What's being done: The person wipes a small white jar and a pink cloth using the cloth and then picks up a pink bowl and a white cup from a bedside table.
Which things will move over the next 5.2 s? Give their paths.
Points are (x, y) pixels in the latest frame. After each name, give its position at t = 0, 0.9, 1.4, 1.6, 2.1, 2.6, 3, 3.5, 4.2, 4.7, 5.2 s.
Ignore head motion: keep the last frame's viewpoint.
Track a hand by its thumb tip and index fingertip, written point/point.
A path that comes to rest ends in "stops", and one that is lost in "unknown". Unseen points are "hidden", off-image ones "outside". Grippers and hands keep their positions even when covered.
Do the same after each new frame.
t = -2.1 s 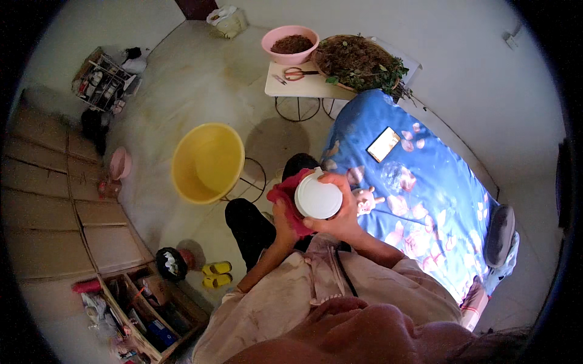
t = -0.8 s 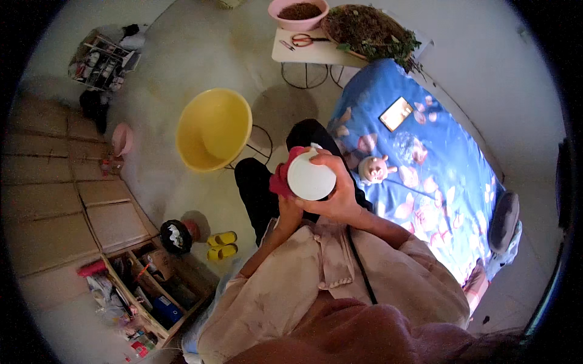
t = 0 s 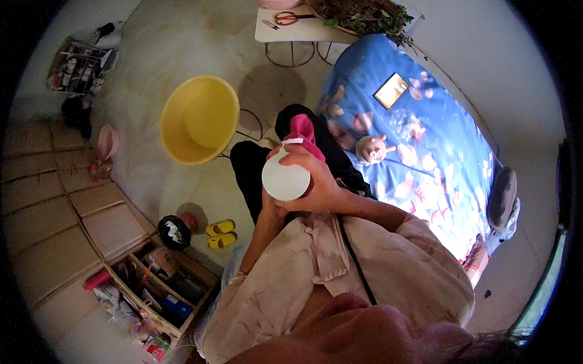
jar with white lid: (287, 177) (290, 140) (298, 126) (295, 126) (290, 137) hidden hidden hidden hidden hidden hidden
pink cloth: (303, 136) (289, 125) (293, 98) (303, 105) (295, 113) hidden hidden hidden hidden hidden hidden
small pink thread snips: (271, 25) (271, 25) (271, 25) (271, 25) (264, 29) (274, 26) outside outside outside (284, 31) (283, 28)
left hand: (269, 165)/(281, 156) (277, 132)/(291, 128) (286, 106)/(298, 105) (292, 104)/(304, 103) (289, 115)/(299, 116) unknown
right hand: (284, 200)/(282, 162) (279, 152)/(278, 116) (294, 88)/(285, 70) (297, 53)/(296, 52) (271, 25)/(274, 21) (273, 20)/(276, 20) outside outside outside (292, 33)/(294, 33) (299, 73)/(297, 70)

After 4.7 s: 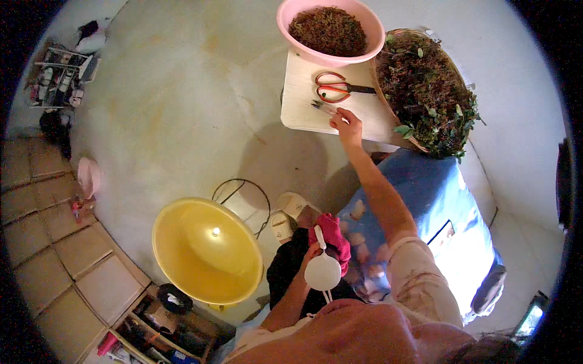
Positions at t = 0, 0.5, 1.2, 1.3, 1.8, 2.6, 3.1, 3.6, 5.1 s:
jar with white lid: hidden hidden (333, 283) (330, 289) (352, 327) outside (362, 360) outside outside
pink cloth: hidden hidden (317, 250) (318, 256) (325, 314) (361, 338) outside outside outside
right hand: (336, 111)/(337, 108) (347, 220)/(343, 204) (326, 297)/(332, 272) (327, 299)/(333, 281) (349, 343)/(361, 329) outside outside/(364, 355) outside outside

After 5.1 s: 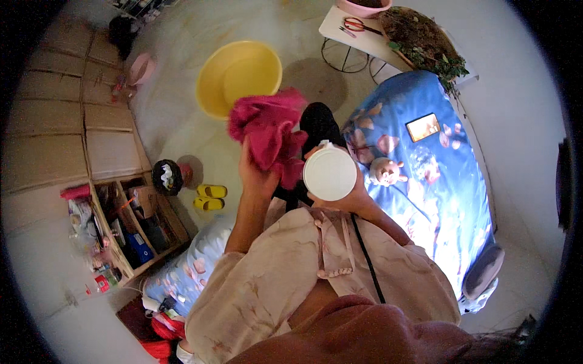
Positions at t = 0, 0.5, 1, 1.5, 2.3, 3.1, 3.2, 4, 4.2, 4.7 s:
jar with white lid: (330, 174) (328, 170) (326, 167) (328, 176) (327, 177) (339, 174) (338, 175) (326, 187) (340, 181) (354, 180)
pink cloth: (271, 130) (305, 148) (296, 141) (304, 150) (311, 145) (310, 145) (311, 146) (304, 162) (306, 165) (327, 146)
left hand: (253, 140)/(266, 125) (319, 162)/(320, 153) (307, 163)/(303, 146) (303, 153)/(312, 152) (311, 152)/(323, 153) (312, 154)/(321, 148) (314, 153)/(325, 149) (318, 161)/(325, 155) (312, 161)/(320, 158) (326, 147)/(337, 145)
right hand: (310, 193)/(318, 146) (307, 183)/(312, 150) (304, 180)/(322, 138) (313, 182)/(328, 147) (310, 191)/(327, 147) (314, 187)/(339, 143) (314, 188)/(338, 144) (321, 199)/(339, 163) (332, 193)/(351, 159) (343, 193)/(367, 154)

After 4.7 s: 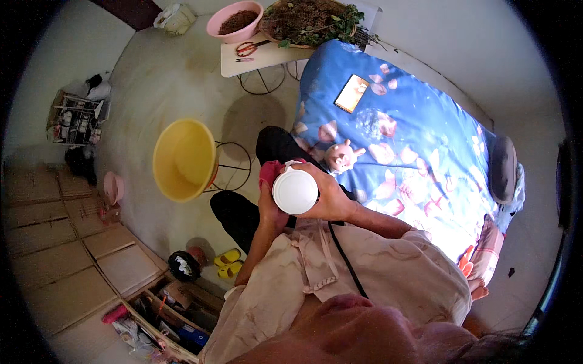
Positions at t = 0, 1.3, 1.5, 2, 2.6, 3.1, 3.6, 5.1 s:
jar with white lid: (295, 192) (284, 177) (291, 176) (286, 161) (287, 135) (286, 167) (279, 185) (319, 165)
pink cloth: (270, 174) (255, 165) (270, 168) (269, 200) (265, 180) (257, 162) hidden (279, 181)
left hand: (268, 176)/(279, 167) (259, 184)/(262, 177) (261, 174)/(267, 166) (267, 187)/(266, 181) (294, 179)/(278, 159) (277, 175)/(264, 158) (281, 178)/(278, 164) (282, 176)/(290, 174)
right hand: (294, 208)/(292, 164) (287, 203)/(275, 161) (294, 205)/(279, 160) (284, 193)/(280, 150) (271, 169)/(281, 126) (278, 206)/(277, 151) (279, 213)/(272, 169) (303, 197)/(313, 149)

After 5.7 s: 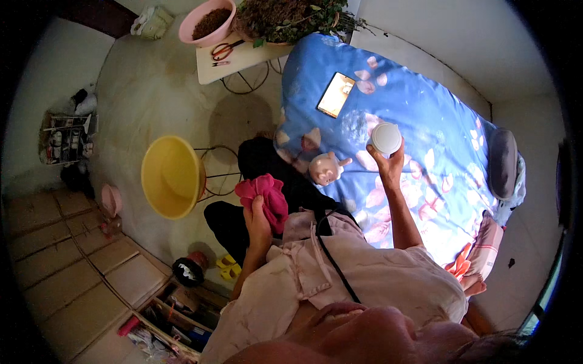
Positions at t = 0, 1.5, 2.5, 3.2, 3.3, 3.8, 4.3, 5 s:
jar with white lid: (385, 139) (370, 135) stops
pink cloth: (264, 197) (265, 201) (273, 205) (265, 184) (285, 189) (261, 198) (260, 204) (245, 207)
pink pig-shaped mug lid: (325, 168) (325, 168) (320, 167) (296, 210) (291, 217) (276, 225) (271, 228) (266, 220)
left hand: (255, 192)/(257, 185) (250, 201)/(255, 191) (262, 208)/(264, 194) (278, 217)/(276, 202) (268, 216)/(266, 201) (256, 220)/(254, 209) (246, 210)/(249, 208) (220, 206)/(232, 204)
right hand: (369, 145)/(389, 128) (366, 148)/(385, 133) (325, 180)/(313, 158) (288, 226)/(276, 199) (283, 221)/(277, 208) (267, 218)/(260, 206) (260, 214)/(260, 223) (263, 205)/(261, 225)

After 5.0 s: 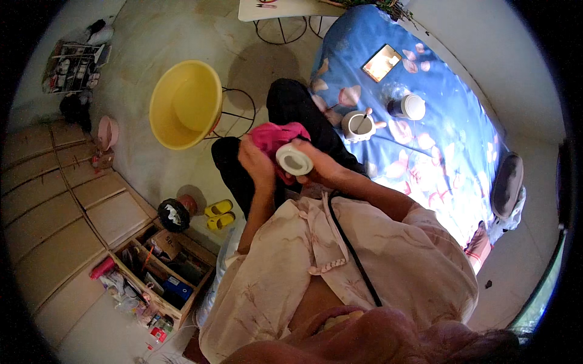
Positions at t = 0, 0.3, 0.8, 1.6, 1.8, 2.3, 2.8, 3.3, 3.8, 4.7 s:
pink cloth: (273, 140) (271, 140) (295, 143) (301, 164) (302, 170) (307, 118) (271, 147) (258, 142) (255, 156) (303, 123)
pink pig-shaped mug lid: (294, 159) (304, 122) (306, 123) (286, 146) (284, 145) (276, 145) (272, 159) (264, 159) hidden hidden
left hand: (245, 134)/(258, 135) (287, 142)/(277, 131) (310, 159)/(306, 140) (271, 140)/(272, 126) (266, 138)/(269, 125) (244, 141)/(265, 124) (252, 145)/(266, 132) (244, 145)/(263, 130) (242, 152)/(255, 137) (297, 120)/(314, 113)
right hand: (296, 141)/(285, 164) (325, 109)/(292, 106) (323, 108)/(297, 122) (284, 157)/(281, 129) (284, 158)/(279, 129) (322, 102)/(304, 104) (267, 150)/(261, 136) (253, 144)/(251, 132) (255, 175)/(251, 162) (303, 134)/(304, 125)

